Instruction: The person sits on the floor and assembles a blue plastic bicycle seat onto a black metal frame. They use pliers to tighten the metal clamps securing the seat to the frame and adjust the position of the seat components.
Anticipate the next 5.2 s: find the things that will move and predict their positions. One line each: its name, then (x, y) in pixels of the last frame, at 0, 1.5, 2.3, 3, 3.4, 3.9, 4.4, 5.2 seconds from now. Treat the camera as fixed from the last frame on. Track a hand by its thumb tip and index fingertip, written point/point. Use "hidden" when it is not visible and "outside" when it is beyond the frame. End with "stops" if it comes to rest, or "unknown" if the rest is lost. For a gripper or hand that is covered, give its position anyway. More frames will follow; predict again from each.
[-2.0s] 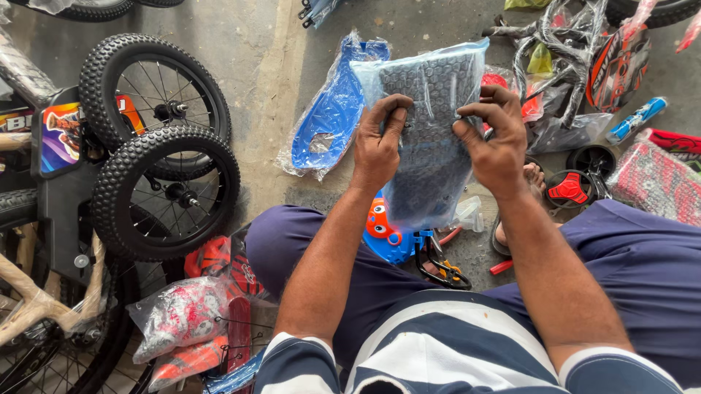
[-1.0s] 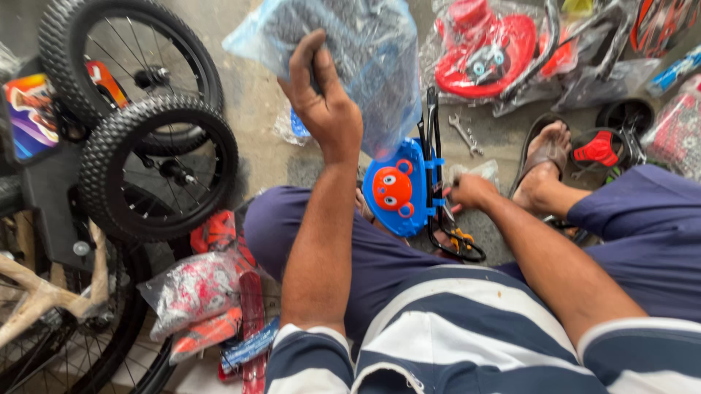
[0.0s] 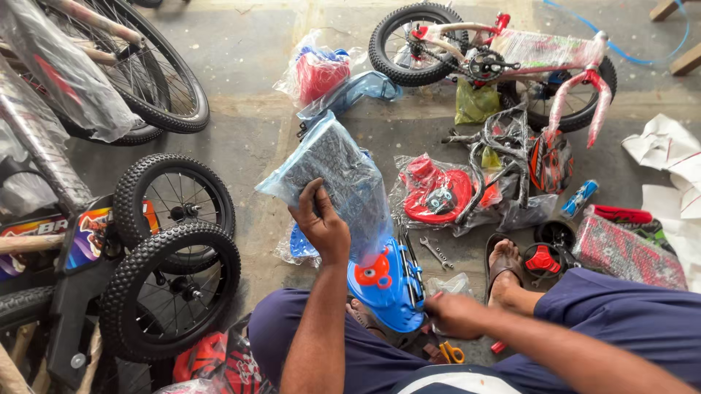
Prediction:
black seat pad in blue plastic wrap: (337, 184) (404, 218) (408, 188) (401, 203) (397, 205) (401, 205) (394, 204) (361, 201)
black metal frame with blue side panels: (396, 282) (417, 247) (415, 239) (411, 237) (408, 238) (408, 236) (404, 235) (386, 229)
left hand: (319, 191)/(320, 182) (392, 218)/(403, 213) (394, 216)/(390, 210) (388, 213)/(388, 212) (384, 213)/(360, 191) (381, 208)/(371, 196) (373, 206)/(370, 199) (350, 205)/(334, 202)
right hand: (428, 325)/(427, 313) (408, 208)/(419, 194) (437, 185)/(432, 174) (429, 182)/(418, 185) (429, 182)/(417, 185) (431, 183)/(425, 196) (421, 207)/(415, 199) (463, 231)/(465, 229)

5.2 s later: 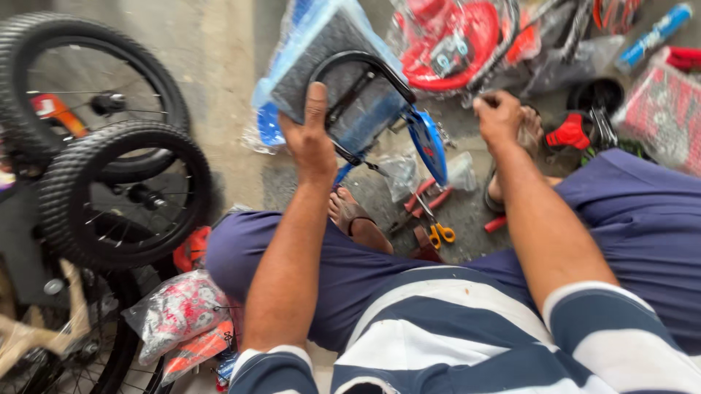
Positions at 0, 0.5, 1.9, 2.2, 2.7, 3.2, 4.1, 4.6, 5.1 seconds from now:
black seat pad in blue plastic wrap: (334, 79) (332, 73) (352, 66) (353, 66) (353, 67) (359, 69) (368, 78) (362, 76) (362, 69)
black metal frame with blue side panels: (370, 115) (366, 111) (379, 123) (380, 123) (381, 123) (392, 118) (399, 119) (395, 113) (393, 118)
left hand: (316, 89)/(297, 79) (312, 91)/(294, 72) (346, 87)/(333, 82) (348, 85)/(330, 80) (350, 87)/(334, 80) (355, 89)/(341, 80) (354, 95)/(324, 74) (350, 95)/(326, 81) (353, 92)/(335, 81)
right hand: (473, 100)/(476, 97) (447, 148)/(450, 145) (359, 125)/(362, 109) (358, 126)/(364, 112) (359, 121)/(360, 105) (362, 124)/(368, 111) (460, 142)/(460, 137) (447, 137)/(448, 137) (463, 54)/(466, 48)

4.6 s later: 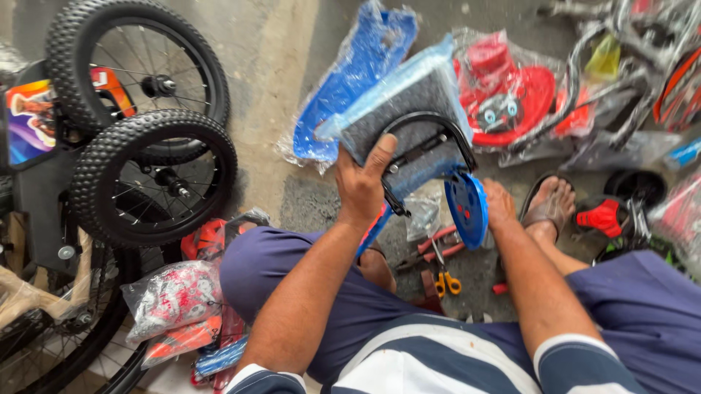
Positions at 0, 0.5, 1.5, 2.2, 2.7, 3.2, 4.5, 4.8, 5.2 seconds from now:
black seat pad in blue plastic wrap: (403, 123) (405, 118) (409, 118) (407, 117) (412, 116) (412, 122) (422, 124) (423, 123) (419, 129)
left hand: (387, 140)/(366, 117) (391, 139)/(375, 120) (402, 136)/(382, 117) (399, 139)/(381, 119) (402, 142)/(386, 121) (402, 142)/(384, 119) (377, 169)/(360, 157) (405, 189)/(386, 179) (407, 191)/(391, 178)
right hand: (471, 186)/(472, 186) (508, 116)/(512, 111) (440, 141)/(452, 134) (431, 147)/(459, 131) (437, 137)/(477, 134) (442, 132)/(471, 128) (469, 143)/(483, 128) (466, 151)/(481, 134) (464, 152)/(482, 134)

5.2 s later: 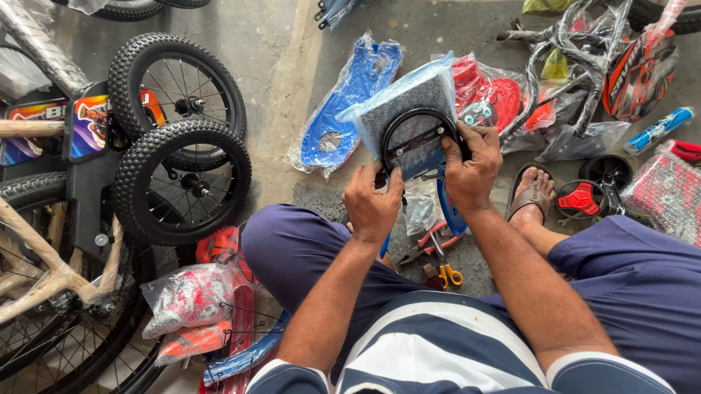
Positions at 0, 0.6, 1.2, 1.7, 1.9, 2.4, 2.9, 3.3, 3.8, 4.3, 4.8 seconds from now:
black seat pad in blue plastic wrap: (407, 118) (408, 120) (409, 121) (401, 130) (393, 150) (398, 156) (396, 161) (398, 161) (399, 162) (400, 155) (395, 160)
black metal frame with blue side panels: (421, 159) (421, 161) (421, 162) (420, 169) (422, 181) (422, 176) (419, 175) (419, 174) (425, 171) (429, 168) (431, 162)
left hand: (399, 169)/(385, 161) (399, 171)/(384, 165) (399, 173)/(383, 168) (393, 141)/(364, 134) (412, 157)/(398, 81) (406, 158)/(388, 102) (406, 160)/(385, 103) (408, 161)/(387, 103) (407, 160)/(385, 103) (407, 155)/(383, 99) (409, 151)/(387, 104)
right hand: (445, 138)/(458, 121) (445, 140)/(456, 124) (446, 141)/(455, 127) (441, 142)/(447, 127) (436, 146)/(437, 128) (426, 144)/(432, 144) (422, 142)/(434, 151) (422, 145)/(431, 141) (424, 148)/(433, 153) (412, 186)/(426, 189) (418, 179)/(430, 183)

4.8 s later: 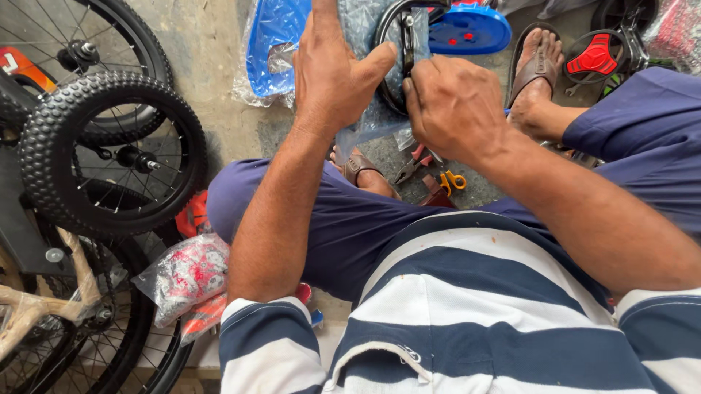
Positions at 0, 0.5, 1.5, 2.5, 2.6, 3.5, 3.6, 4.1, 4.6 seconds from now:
black seat pad in blue plastic wrap: (372, 66) (375, 59) (282, 28) (278, 23) (281, 30) (329, 31) (331, 29) (336, 25) (338, 25)
black metal frame with blue side panels: (422, 53) (423, 48) (335, 6) (333, 5) (332, 11) (368, 34) (370, 33) (377, 38) (382, 36)
red-handled pliers: (418, 163) (418, 163) (418, 163) (424, 137) (412, 148) (403, 121) (339, 131) (316, 93) (347, 89)
left hand: (388, 46)/outside (384, 46)/outside (278, 8)/outside (278, 7)/outside (283, 3)/outside (337, 20)/outside (341, 21)/outside (349, 25)/outside (353, 26)/outside
right hand: (409, 83)/(427, 84) (403, 94)/(422, 86) (451, 95)/(452, 95) (419, 164)/(421, 158) (423, 167)/(424, 156) (480, 138)/(491, 137) (476, 133)/(457, 88) (461, 63)/(455, 6) (483, 63)/(494, 30)

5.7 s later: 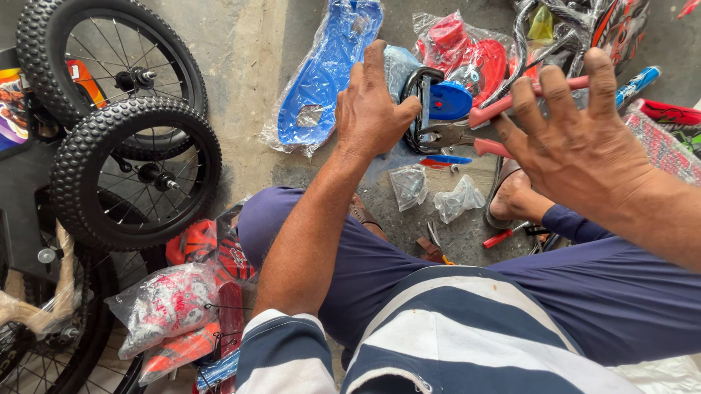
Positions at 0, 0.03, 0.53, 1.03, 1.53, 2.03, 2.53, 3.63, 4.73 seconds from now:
right hand: (519, 173)/(513, 112) (517, 171)/(509, 109) (529, 141)/(538, 122) (505, 205)/(520, 155) (528, 182)/(540, 147) (519, 168)/(524, 110) (516, 176)/(524, 115) (521, 163)/(532, 129) (522, 176)/(554, 136)

